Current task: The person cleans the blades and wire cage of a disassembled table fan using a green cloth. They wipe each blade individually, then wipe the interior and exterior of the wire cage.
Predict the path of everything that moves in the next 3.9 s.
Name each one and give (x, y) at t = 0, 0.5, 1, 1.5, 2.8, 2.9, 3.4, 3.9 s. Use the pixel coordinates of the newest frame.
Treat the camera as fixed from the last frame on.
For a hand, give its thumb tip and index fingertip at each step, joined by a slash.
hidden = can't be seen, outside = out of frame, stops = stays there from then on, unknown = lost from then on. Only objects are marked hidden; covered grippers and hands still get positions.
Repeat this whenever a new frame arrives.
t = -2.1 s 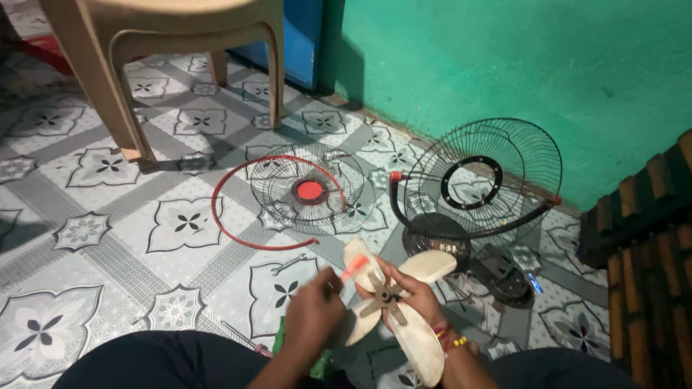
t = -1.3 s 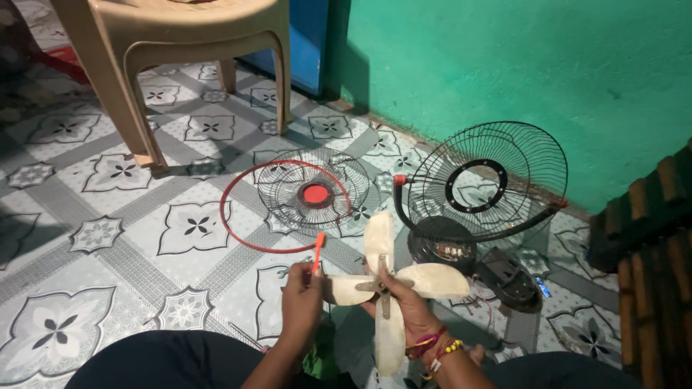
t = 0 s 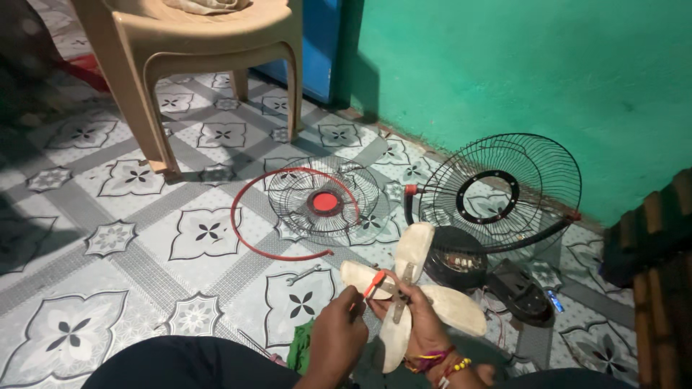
orange toothbrush: (368, 292) (347, 284) (341, 282) (378, 302) (336, 280) (354, 299) (332, 277) (344, 294)
left hand: (345, 307)/(346, 298) (336, 311)/(339, 301) (344, 303)/(341, 302) (359, 315)/(361, 305) (337, 299)/(335, 301) (345, 304)/(340, 301) (333, 292)/(331, 296) (334, 305)/(337, 305)

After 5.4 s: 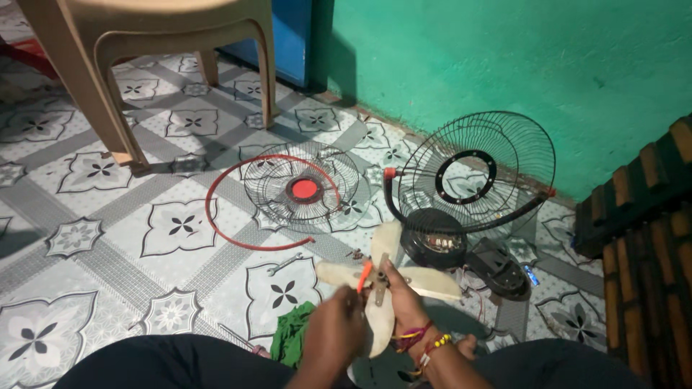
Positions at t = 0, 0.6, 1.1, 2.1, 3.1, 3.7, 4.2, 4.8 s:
cream four-blade fan propeller: (381, 278) (378, 281) (378, 279) (375, 281) (365, 278) (368, 288) (360, 290) (364, 283)
orange toothbrush: (361, 282) (372, 305) (375, 296) (374, 294) (334, 275) (349, 277) (349, 272) (346, 268)
left hand: (358, 302)/(354, 305) (361, 319)/(366, 301) (359, 319)/(363, 310) (374, 308)/(368, 307) (350, 282)/(354, 294) (341, 296)/(337, 292) (347, 293)/(343, 296) (339, 293)/(338, 293)
right hand: (388, 263)/(365, 265) (393, 259)/(355, 270) (400, 256)/(355, 273) (400, 257)/(357, 273) (385, 258)/(349, 271) (385, 258)/(353, 283) (380, 262)/(353, 285) (387, 257)/(354, 279)

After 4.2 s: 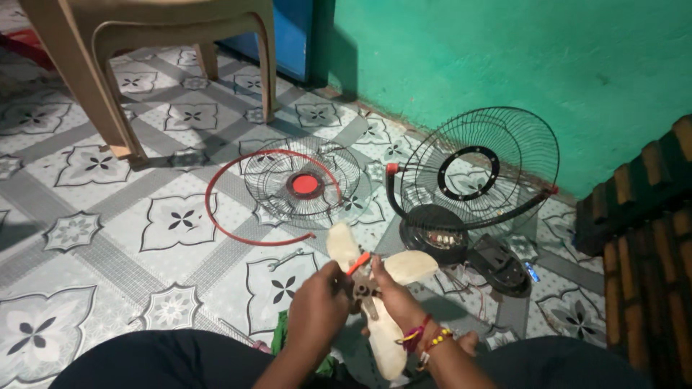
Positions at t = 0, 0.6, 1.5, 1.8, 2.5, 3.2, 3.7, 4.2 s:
cream four-blade fan propeller: (362, 289) (366, 281) (382, 273) (370, 280) (381, 270) (396, 268) (387, 253) (383, 248)
orange toothbrush: (351, 270) (349, 266) (371, 284) (373, 282) (380, 290) (386, 321) (366, 302) (360, 298)
left hand: (349, 291)/(345, 294) (342, 291)/(341, 292) (360, 306)/(357, 296) (369, 313)/(365, 304) (373, 311)/(370, 311) (376, 327)/(379, 318) (378, 315)/(374, 323) (367, 306)/(349, 297)
right hand: (383, 261)/(356, 283) (390, 256)/(356, 277) (406, 248)/(354, 266) (399, 253)/(359, 263) (411, 246)/(356, 255) (431, 254)/(389, 246) (402, 244)/(373, 244) (405, 247)/(376, 260)

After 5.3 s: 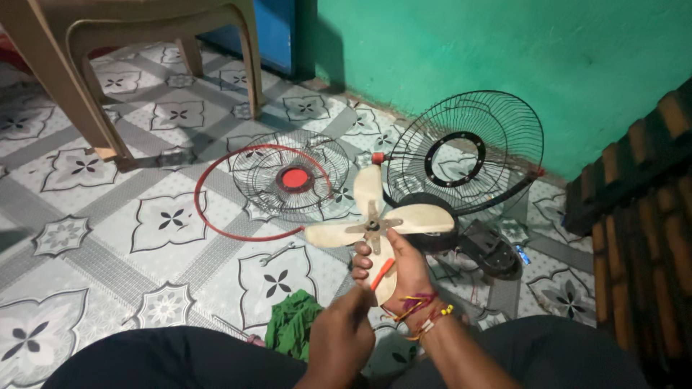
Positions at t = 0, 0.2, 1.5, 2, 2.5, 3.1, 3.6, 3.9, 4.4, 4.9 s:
cream four-blade fan propeller: (372, 226) (387, 218) (421, 205) (403, 213) (393, 220) (369, 234) (344, 272) (336, 286) (335, 301) (346, 316)
orange toothbrush: (375, 282) (376, 297) (370, 290) (377, 295) (363, 275) (351, 262) (335, 268) (335, 276) (307, 267) (308, 265)
left hand: (360, 322)/(367, 313) (361, 327)/(369, 308) (344, 311)/(353, 300) (346, 314)/(353, 302) (347, 310)/(349, 297) (338, 295)/(343, 273) (328, 291)/(323, 272) (331, 289)/(322, 280) (317, 271)/(310, 279) (312, 269)/(309, 271)
right hand: (391, 232)/(369, 242) (402, 221)/(383, 233) (435, 215)/(404, 221) (424, 221)/(397, 226) (412, 230)/(382, 231) (385, 238)/(357, 246) (349, 279)/(350, 261) (349, 278)/(346, 274) (355, 265)/(347, 271) (350, 276)/(351, 286)

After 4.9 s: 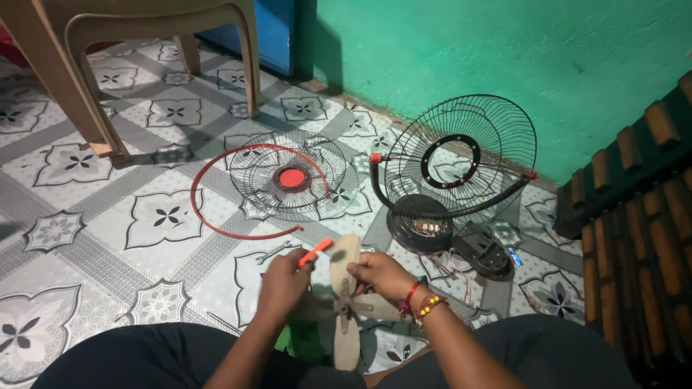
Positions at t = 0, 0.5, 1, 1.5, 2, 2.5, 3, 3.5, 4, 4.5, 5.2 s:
cream four-blade fan propeller: (345, 307) (343, 308) (345, 310) (344, 310) (344, 308) (349, 310) (346, 313) (348, 313) (348, 309) (354, 312) (362, 306)
orange toothbrush: (308, 256) (326, 265) (325, 265) (325, 262) (315, 258) (323, 273) (328, 296) (322, 306) (324, 290) (332, 268) (347, 274)
left hand: (312, 260)/(309, 263) (337, 272)/(328, 275) (340, 274)/(323, 280) (340, 274)/(323, 281) (324, 261)/(318, 263) (327, 274)/(311, 272) (325, 300)/(321, 289) (316, 303)/(317, 296) (330, 289)/(316, 288) (337, 266)/(323, 266) (341, 280)/(336, 270)
right hand: (350, 268)/(350, 278) (342, 292)/(356, 290) (341, 293)/(356, 289) (341, 294)/(356, 291) (351, 271)/(344, 276) (358, 255)/(352, 274) (353, 257)/(349, 280) (356, 257)/(349, 275) (352, 260)/(350, 277) (357, 247)/(346, 241) (364, 244)/(350, 246)

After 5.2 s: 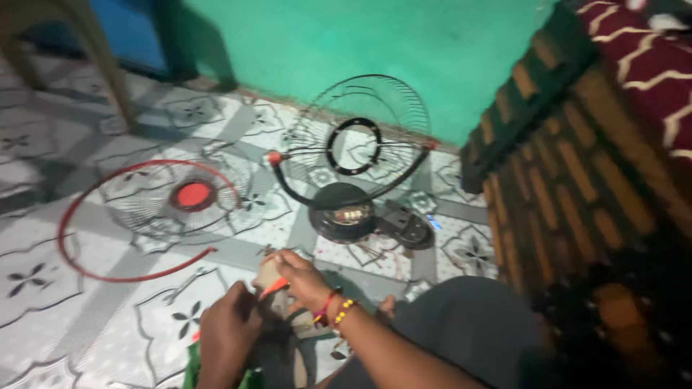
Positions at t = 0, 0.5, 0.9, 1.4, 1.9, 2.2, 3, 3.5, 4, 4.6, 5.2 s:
cream four-blade fan propeller: (287, 322) (283, 340) (280, 340) (276, 340) (282, 338) (282, 337) (284, 326) (284, 299) (238, 259) (266, 276) (185, 278)
orange toothbrush: (262, 294) (247, 277) (252, 280) (236, 285) (243, 320) (239, 303) (188, 301) hidden hidden hidden (202, 317)
left hand: (255, 303)/(247, 293) (239, 292)/(230, 292) (249, 291)/(235, 293) (235, 289)/(224, 293) (245, 317)/(229, 323) (241, 303)/(224, 312) (189, 316)/(179, 316) (203, 291)/(209, 307) (184, 276)/(184, 266) (236, 299)/(217, 293) (164, 307)/(167, 308)
right hand: (276, 257)/(263, 261) (282, 254)/(268, 265) (283, 249)/(262, 266) (289, 249)/(266, 264) (277, 265)/(267, 269) (280, 263)/(274, 263) (275, 305)/(281, 289) (282, 275)/(302, 259) (285, 246)/(304, 221) (278, 273)/(267, 270) (284, 274)/(278, 270)

